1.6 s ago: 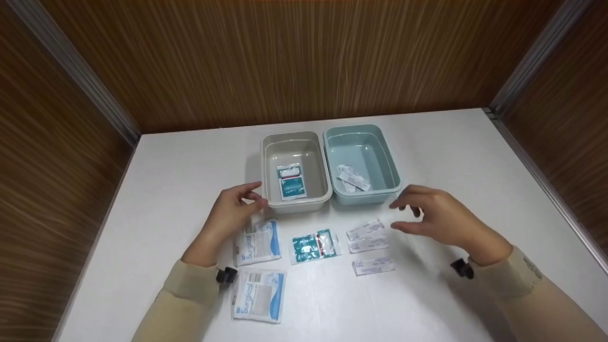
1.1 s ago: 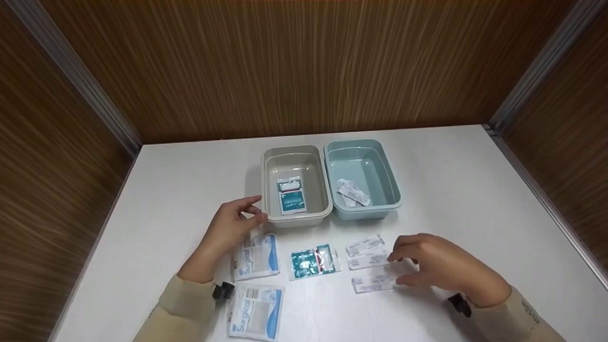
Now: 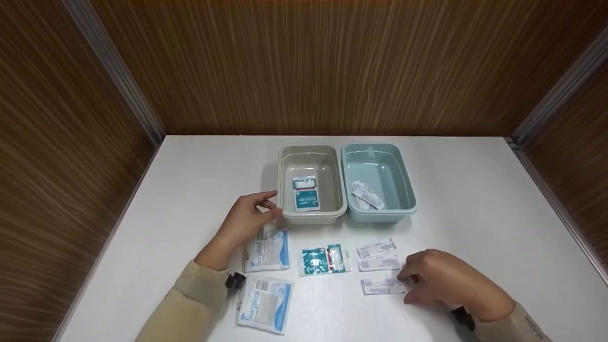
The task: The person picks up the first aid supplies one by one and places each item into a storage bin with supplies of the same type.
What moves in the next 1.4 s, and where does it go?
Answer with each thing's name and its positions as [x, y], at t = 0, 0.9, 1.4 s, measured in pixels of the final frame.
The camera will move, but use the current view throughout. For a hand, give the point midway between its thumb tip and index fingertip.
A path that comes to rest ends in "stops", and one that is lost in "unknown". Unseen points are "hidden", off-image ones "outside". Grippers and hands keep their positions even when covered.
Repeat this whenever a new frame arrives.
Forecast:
white wrapped adhesive bandage: [384, 286] [384, 288] [392, 249]
right hand: [405, 288] [407, 285] [415, 248]

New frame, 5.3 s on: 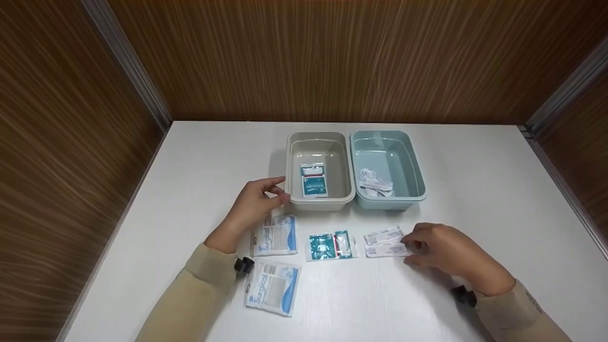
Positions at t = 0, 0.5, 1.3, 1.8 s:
white wrapped adhesive bandage: [387, 250] [387, 255] [391, 252] [399, 230]
right hand: [409, 252] [410, 254] [416, 250] [427, 232]

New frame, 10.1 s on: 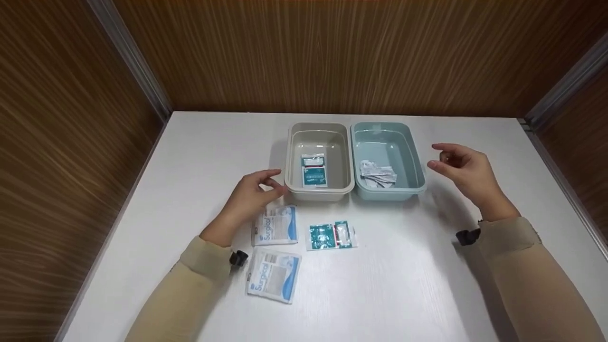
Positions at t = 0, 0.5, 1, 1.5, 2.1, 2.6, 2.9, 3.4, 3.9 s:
white and blue surgical gauze packet: [275, 225] [275, 225] [275, 225] [274, 226] [272, 224] [274, 221] [281, 222] [287, 212] [295, 186]
left hand: [289, 177] [274, 189] [269, 210] [271, 222] [270, 223] [271, 223] [278, 223] [284, 212] [293, 186]
right hand: [435, 154] [422, 168] [418, 172] stops

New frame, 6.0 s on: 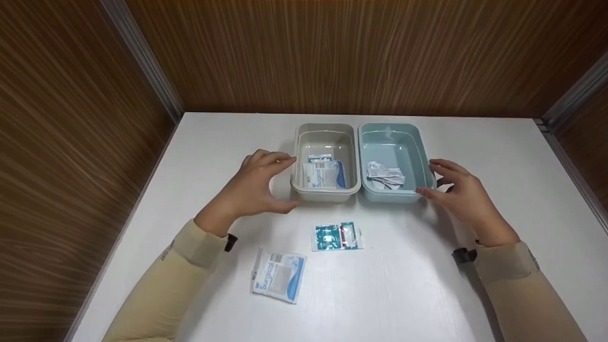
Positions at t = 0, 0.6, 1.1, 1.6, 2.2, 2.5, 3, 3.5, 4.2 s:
white and blue surgical gauze packet: [278, 276] [278, 276] [278, 276] [281, 277] [282, 283] [280, 285] [282, 279] [288, 257] [301, 211]
left hand: [303, 180] [292, 222] [293, 257] [282, 266] [279, 273] [276, 276] [278, 272] [284, 253] [298, 212]

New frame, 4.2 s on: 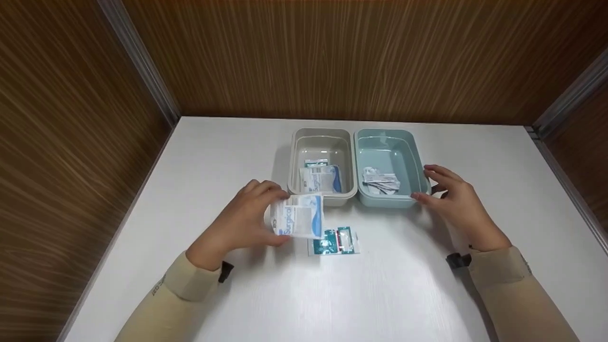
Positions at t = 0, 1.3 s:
white and blue surgical gauze packet: [297, 216] [318, 178]
left hand: [295, 216] [313, 161]

